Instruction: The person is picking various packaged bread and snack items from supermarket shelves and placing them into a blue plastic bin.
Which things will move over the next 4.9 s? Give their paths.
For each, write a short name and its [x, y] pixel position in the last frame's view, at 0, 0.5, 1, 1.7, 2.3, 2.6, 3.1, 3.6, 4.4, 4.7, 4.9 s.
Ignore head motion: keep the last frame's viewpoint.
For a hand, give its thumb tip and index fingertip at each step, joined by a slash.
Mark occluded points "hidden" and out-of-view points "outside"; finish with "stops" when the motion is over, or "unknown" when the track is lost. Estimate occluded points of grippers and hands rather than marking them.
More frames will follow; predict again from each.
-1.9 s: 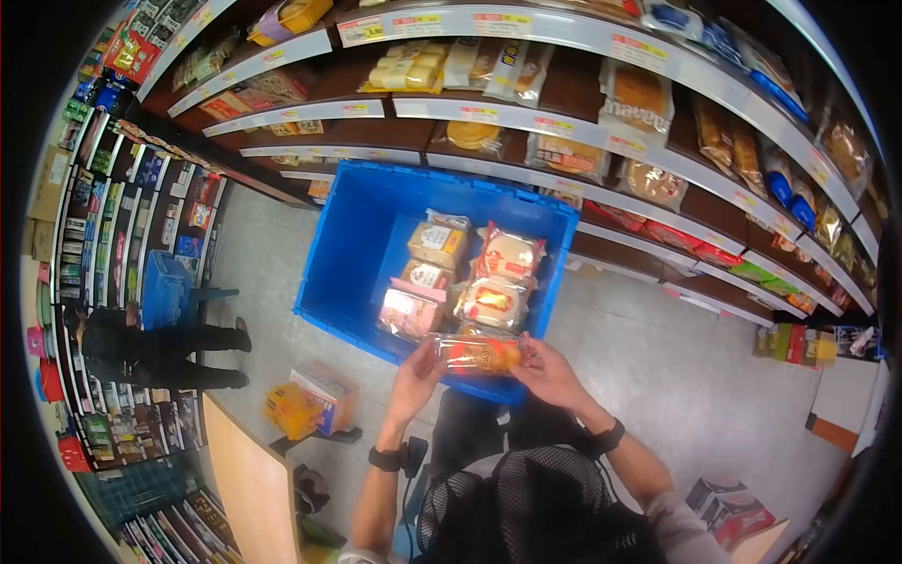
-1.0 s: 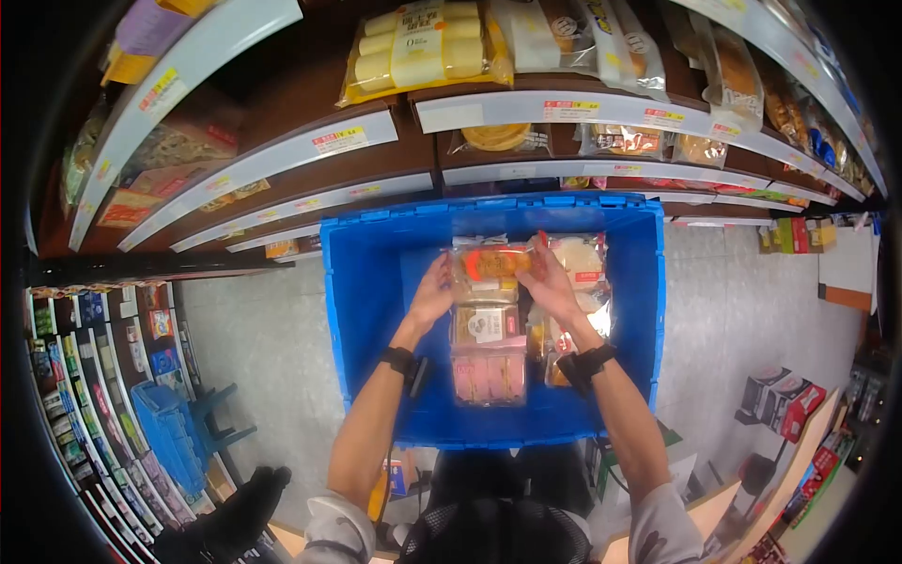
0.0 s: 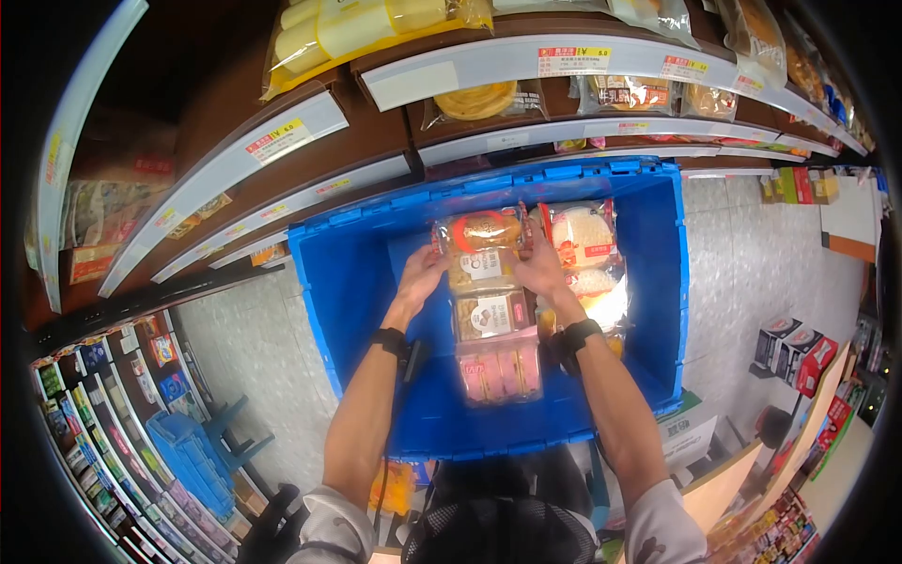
left hand: [450, 253]/[439, 236] [449, 239]/[448, 236] [449, 276]/[427, 254] [702, 393]/[703, 370] [762, 351]/[761, 333] [792, 301]/[789, 286] [835, 264]/[832, 252] [848, 258]/[845, 248] [848, 182]/[844, 172] [840, 160]/[832, 148] [841, 155]/[833, 147]
right hand: [503, 248]/[526, 214] [505, 230]/[522, 224] [551, 268]/[563, 249] [773, 375]/[770, 363] [809, 342]/[805, 332] [825, 300]/[820, 292] [839, 279]/[836, 272] [851, 262]/[848, 257] [857, 191]/[854, 185] [853, 172]/[850, 162] [848, 161]/[843, 152]

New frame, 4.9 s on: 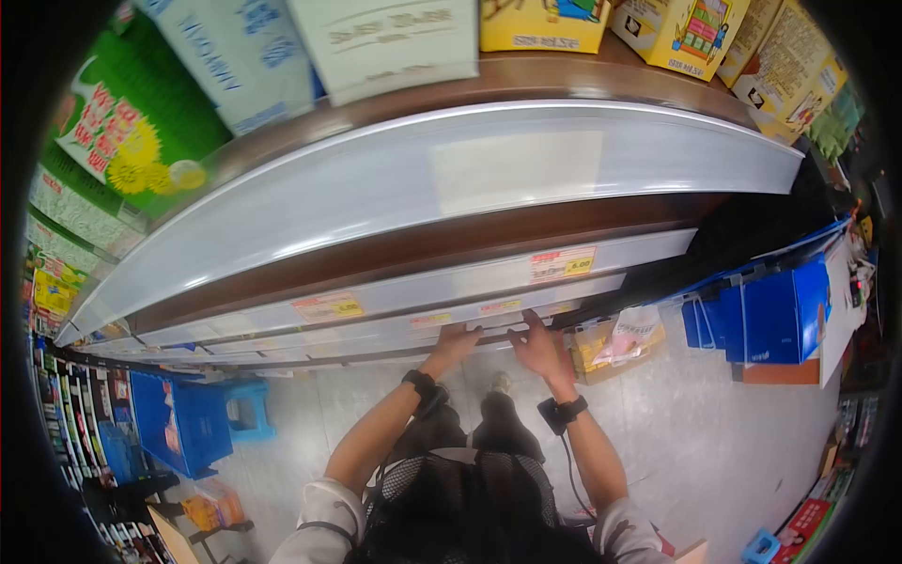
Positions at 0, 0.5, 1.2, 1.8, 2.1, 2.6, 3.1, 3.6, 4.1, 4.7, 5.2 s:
small pastry in pink-labelled wrapper: hidden hidden [431, 377] [339, 437] [324, 478] [278, 511] [195, 488] [172, 459] [167, 433] [177, 414] [171, 414]
left hand: [480, 326]/[472, 314] [492, 321]/[483, 306] [422, 389]/[417, 367] [319, 449]/[324, 427] [303, 486]/[307, 466] [260, 516]/[262, 499] [184, 493]/[183, 479] [163, 463]/[163, 454] [156, 431]/[159, 423] [164, 413]/[169, 407] [159, 415]/[162, 408]
right hand: [510, 331]/[523, 308] [513, 307]/[515, 296] [445, 381]/[454, 368] [339, 447]/[353, 428] [322, 485]/[336, 469] [270, 521]/[281, 509] [186, 494]/[190, 484] [162, 462]/[166, 452] [155, 433]/[160, 427] [165, 415]/[172, 408] [158, 420]/[165, 415]

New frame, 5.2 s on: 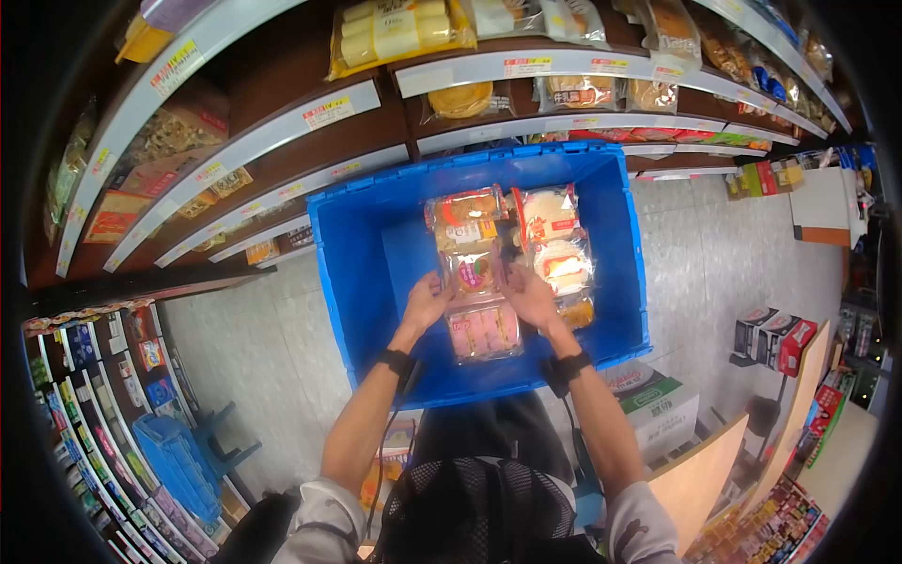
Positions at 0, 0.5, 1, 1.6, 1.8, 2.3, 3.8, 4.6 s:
round swirl bread in clear bag: [653, 96] [653, 96] [653, 96] [653, 96] [653, 96] [653, 96] [653, 96] [696, 143]
left hand: [447, 285]/[438, 268] [499, 358]/[494, 341] [655, 385]/[657, 368] [738, 329]/[736, 316] [759, 298]/[757, 287] [783, 264]/[780, 254] [705, 154]/[695, 140] [649, 106]/[629, 94]
right hand: [500, 282]/[513, 261] [629, 353]/[629, 328] [724, 376]/[724, 359] [760, 336]/[759, 326] [776, 316]/[774, 307] [789, 284]/[785, 278] [743, 173]/[735, 163] [664, 107]/[660, 100]

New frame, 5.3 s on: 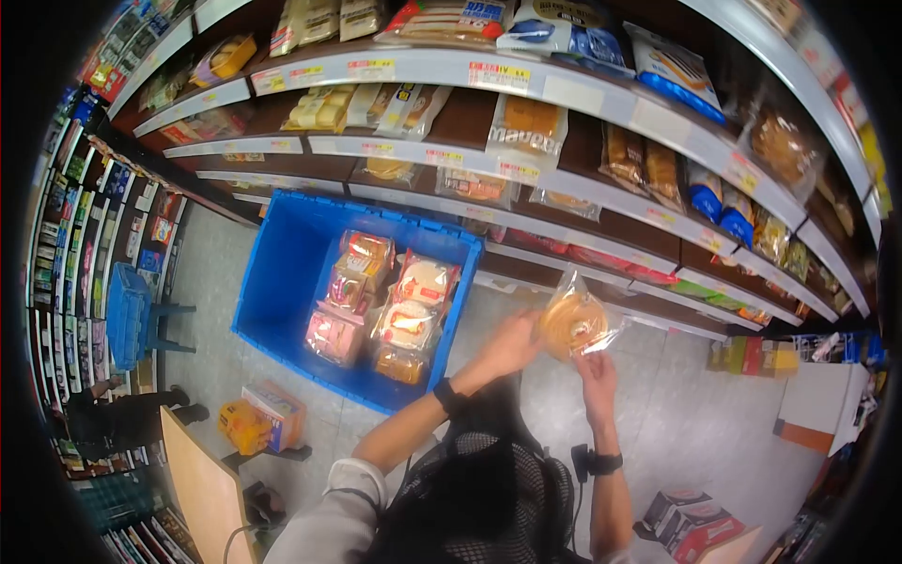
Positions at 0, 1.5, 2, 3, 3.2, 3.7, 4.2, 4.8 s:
round swirl bread in clear bag: [574, 323] [324, 300] [353, 254] stops
left hand: [545, 334]/[542, 308] [300, 310]/[310, 295] [330, 265]/[338, 254] [306, 303]/[312, 283] [325, 331]/[331, 309] [439, 442]/[447, 422] [499, 446]/[508, 426] [492, 277]/[495, 257]
right hand: [579, 352]/[589, 340] [320, 319]/[338, 320] [345, 271]/[369, 261] [365, 346]/[377, 335] [388, 356]/[400, 343] [542, 457]/[549, 444] [562, 459]/[568, 446] [568, 322]/[570, 313]

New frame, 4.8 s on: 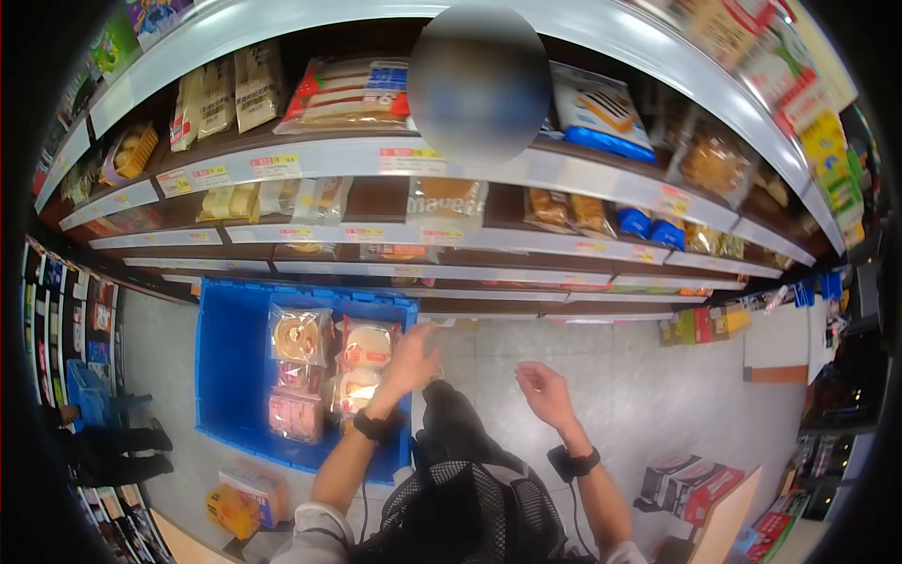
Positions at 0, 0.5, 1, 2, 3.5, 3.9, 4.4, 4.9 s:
round golden milk bread in clear bag: [400, 252] hidden hidden [533, 379] [286, 409] [287, 396] stops
left hand: [439, 346]/[438, 325] [373, 254]/[367, 238] [379, 250]/[376, 239] [501, 401]/[499, 371] [263, 421]/[263, 402] [266, 408]/[270, 392] [261, 405]/[260, 385] [268, 437]/[266, 413]
right hand: [522, 375]/[521, 364] [449, 289]/[455, 265] [421, 261]/[425, 250] [533, 415]/[553, 387] [295, 438]/[309, 416] [292, 421]/[305, 407] [318, 424]/[318, 406] [349, 458]/[354, 444]

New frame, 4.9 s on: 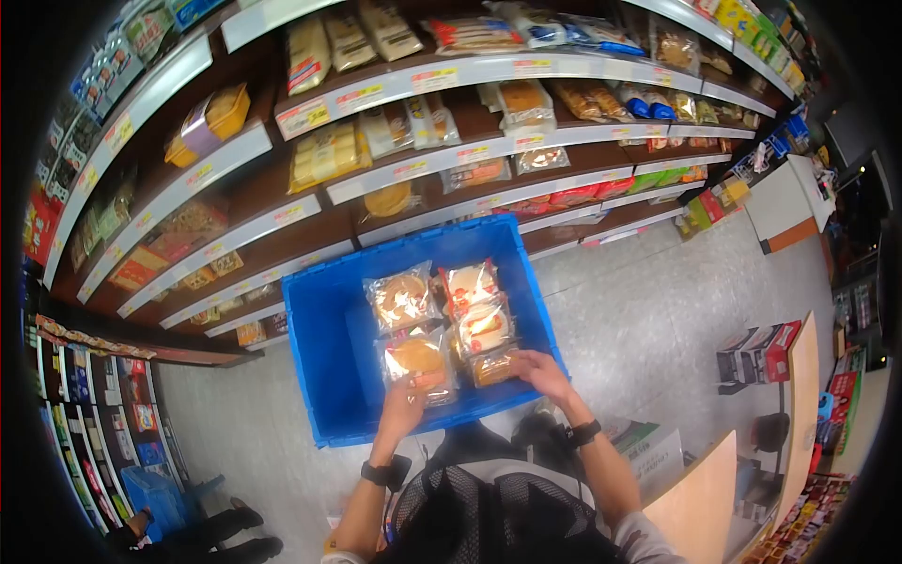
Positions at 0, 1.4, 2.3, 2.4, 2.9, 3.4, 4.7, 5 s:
white and blue snack bag: [660, 104] [660, 104] [660, 104] [660, 104] [672, 108] [684, 113] [658, 304] [641, 332]
left hand: [421, 391]/[409, 369] [679, 311]/[673, 285] [681, 128]/[675, 114] [678, 118]/[670, 104] [665, 107]/[660, 106] [684, 105]/[677, 100] [669, 327]/[646, 314] [648, 358]/[621, 344]
right hand: [515, 362]/[510, 352] [694, 325]/[687, 318] [691, 134]/[686, 127] [688, 117]/[686, 106] [669, 109]/[665, 105] [680, 111]/[674, 101] [678, 337]/[676, 310] [669, 364]/[664, 335]

